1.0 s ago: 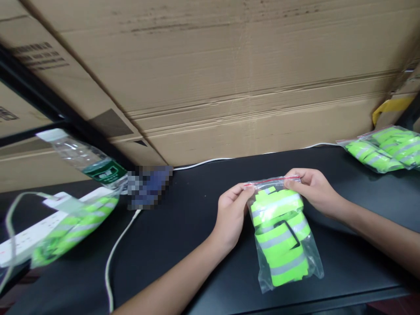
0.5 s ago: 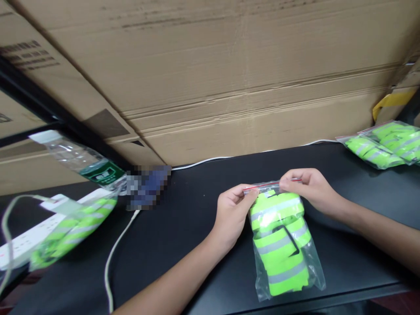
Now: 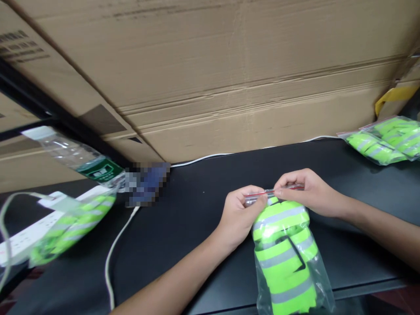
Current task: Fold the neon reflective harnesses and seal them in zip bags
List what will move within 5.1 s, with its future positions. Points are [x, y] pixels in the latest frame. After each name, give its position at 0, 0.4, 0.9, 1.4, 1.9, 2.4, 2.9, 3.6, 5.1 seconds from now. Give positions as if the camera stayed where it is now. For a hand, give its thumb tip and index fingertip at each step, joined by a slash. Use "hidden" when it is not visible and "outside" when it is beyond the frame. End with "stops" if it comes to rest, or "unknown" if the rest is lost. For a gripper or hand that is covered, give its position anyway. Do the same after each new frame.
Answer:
zip bag packed with a neon harness: [287, 254] [288, 259] [286, 238] [283, 230] [287, 231] [288, 251] [291, 258] [298, 250] [394, 88]
left hand: [274, 197]/[268, 199] [276, 200]/[271, 204] [258, 189]/[258, 195] [255, 186]/[252, 197] [260, 186]/[262, 188] [266, 194]/[263, 201] [274, 199]/[269, 207] [269, 195]/[265, 207] [262, 187]/[261, 188]
right hand: [274, 196]/[276, 198] [274, 201]/[278, 204] [284, 187]/[288, 192] [289, 174]/[296, 183] [286, 180]/[289, 186] [281, 196]/[287, 201] [278, 200]/[281, 207] [279, 196]/[286, 197] [363, 115]/[374, 95]

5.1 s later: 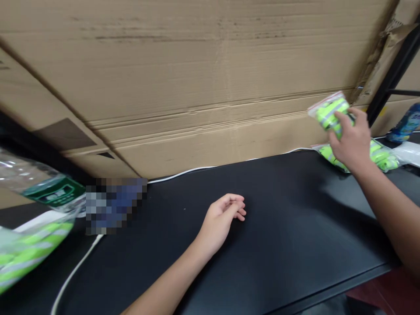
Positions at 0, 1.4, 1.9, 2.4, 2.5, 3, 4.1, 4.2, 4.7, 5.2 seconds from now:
zip bag packed with a neon harness: [335, 118] [346, 146] stops
clear zip bag: [30, 251] [12, 206] [250, 171] [261, 168] [256, 175] [263, 184] [260, 175] [260, 172] [257, 173] [254, 177]
neon reflective harness: [30, 254] [13, 213] [251, 172] [259, 173] [255, 180] [261, 186] [260, 174] [261, 171] [257, 172] [252, 176]
left hand: [245, 200]/[244, 201] [61, 215]/[29, 224] [244, 171]/[245, 172] [244, 182]/[245, 173] [237, 180]/[241, 178] [254, 186]/[244, 167] [262, 189]/[254, 199] [265, 189]/[261, 197] [261, 191]/[257, 203] [263, 196]/[258, 206]
right hand: [327, 132]/[333, 116] [271, 191]/[266, 177] [265, 193]/[257, 178] [276, 184]/[272, 175] [282, 174]/[282, 157] [281, 175]/[281, 178] [272, 191]/[273, 195] [271, 189]/[271, 192] [270, 191]/[271, 194] [267, 186]/[263, 176]

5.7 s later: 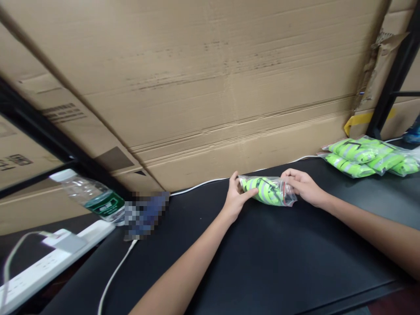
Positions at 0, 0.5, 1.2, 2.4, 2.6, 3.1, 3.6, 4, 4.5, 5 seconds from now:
clear zip bag: [268, 191] [267, 189] [263, 192] [260, 192] [250, 186] [236, 163] [290, 158] [353, 139] [362, 134] [362, 134]
neon reflective harness: [264, 190] [264, 191] [262, 192] [272, 186] [279, 179] [270, 193] [274, 190] [275, 190] [274, 194] [278, 195]
left hand: [257, 189]/[244, 172] [261, 198]/[256, 181] [265, 201]/[252, 187] [250, 182]/[246, 196] [235, 176]/[233, 188] [221, 167]/[226, 180] [279, 199]/[274, 186] [274, 206]/[273, 189] [274, 210]/[274, 190] [273, 214]/[281, 197]
right hand: [282, 178]/[284, 181] [286, 181]/[289, 175] [276, 193]/[275, 182] [283, 180]/[281, 182] [288, 172]/[285, 175] [279, 183]/[282, 175] [301, 152]/[303, 148] [359, 133]/[374, 132] [292, 193]/[297, 194] [285, 204]/[278, 188]

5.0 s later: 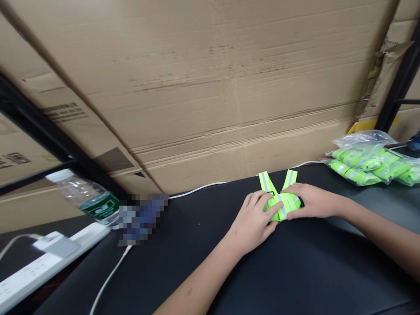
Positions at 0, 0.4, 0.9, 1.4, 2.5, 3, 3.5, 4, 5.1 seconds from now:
neon reflective harness: [281, 202] [267, 206] [276, 226] [281, 232] [282, 251] [283, 254] [279, 257] [284, 261] [277, 259]
left hand: [275, 222]/[284, 204] [257, 229]/[263, 208] [274, 247]/[268, 220] [279, 280]/[282, 258] outside/[285, 297] [272, 279]/[270, 240] [249, 306]/[227, 248] outside outside/[189, 277]
right hand: [288, 212]/[281, 195] [284, 214]/[274, 204] [294, 230]/[286, 215] [306, 259]/[302, 256] [325, 312]/[307, 278] [316, 278]/[305, 246] [325, 247]/[324, 226] [344, 227]/[342, 222] [310, 297]/[293, 273]

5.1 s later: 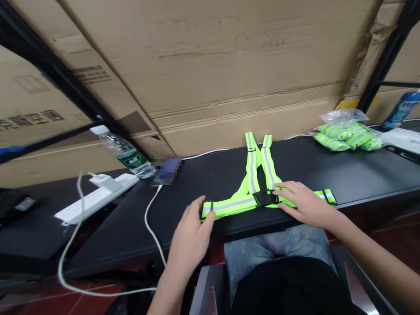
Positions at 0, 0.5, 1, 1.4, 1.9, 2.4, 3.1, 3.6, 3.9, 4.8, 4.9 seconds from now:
neon reflective harness: [262, 187] [265, 185] [263, 186] [263, 185] [264, 185] [263, 185] [265, 185] [270, 184] [271, 184] [269, 189] [270, 189]
left hand: [211, 211]/[205, 197] [226, 207]/[225, 192] [220, 211]/[222, 207] [233, 216]/[232, 202] [226, 214]/[227, 202] [223, 220]/[226, 210] [248, 219]/[236, 196] [269, 218]/[265, 191] [267, 213]/[269, 197] [272, 215]/[262, 208] [270, 216]/[261, 209]
right hand: [281, 204]/[272, 196] [286, 198]/[274, 191] [281, 202]/[275, 194] [282, 200]/[273, 194] [242, 212]/[232, 199] [250, 209]/[241, 205] [281, 199]/[271, 191] [317, 201]/[308, 191] [330, 194]/[318, 181] [295, 203]/[287, 199] [299, 201]/[291, 196]

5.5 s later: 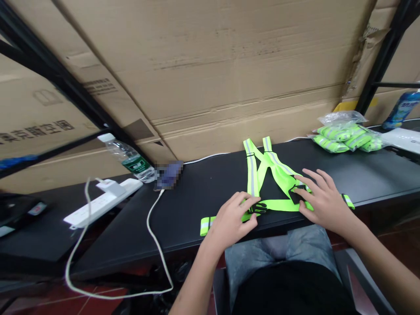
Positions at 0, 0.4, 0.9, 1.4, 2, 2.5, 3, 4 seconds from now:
neon reflective harness: [270, 190] [269, 191] [266, 192] [267, 192] [267, 192] [264, 191] [265, 191] [260, 189]
left hand: [252, 213]/[261, 201] [258, 218]/[260, 206] [258, 216]/[256, 206] [298, 216]/[297, 205] [289, 211]/[297, 202] [299, 217]/[296, 206] [299, 215]/[294, 211] [286, 210]/[284, 207]
right hand: [302, 201]/[293, 195] [294, 205]/[285, 189] [296, 206]/[290, 187] [304, 206]/[297, 192] [329, 205]/[324, 204] [340, 209]/[336, 196] [344, 210]/[339, 194] [335, 214]/[329, 191]

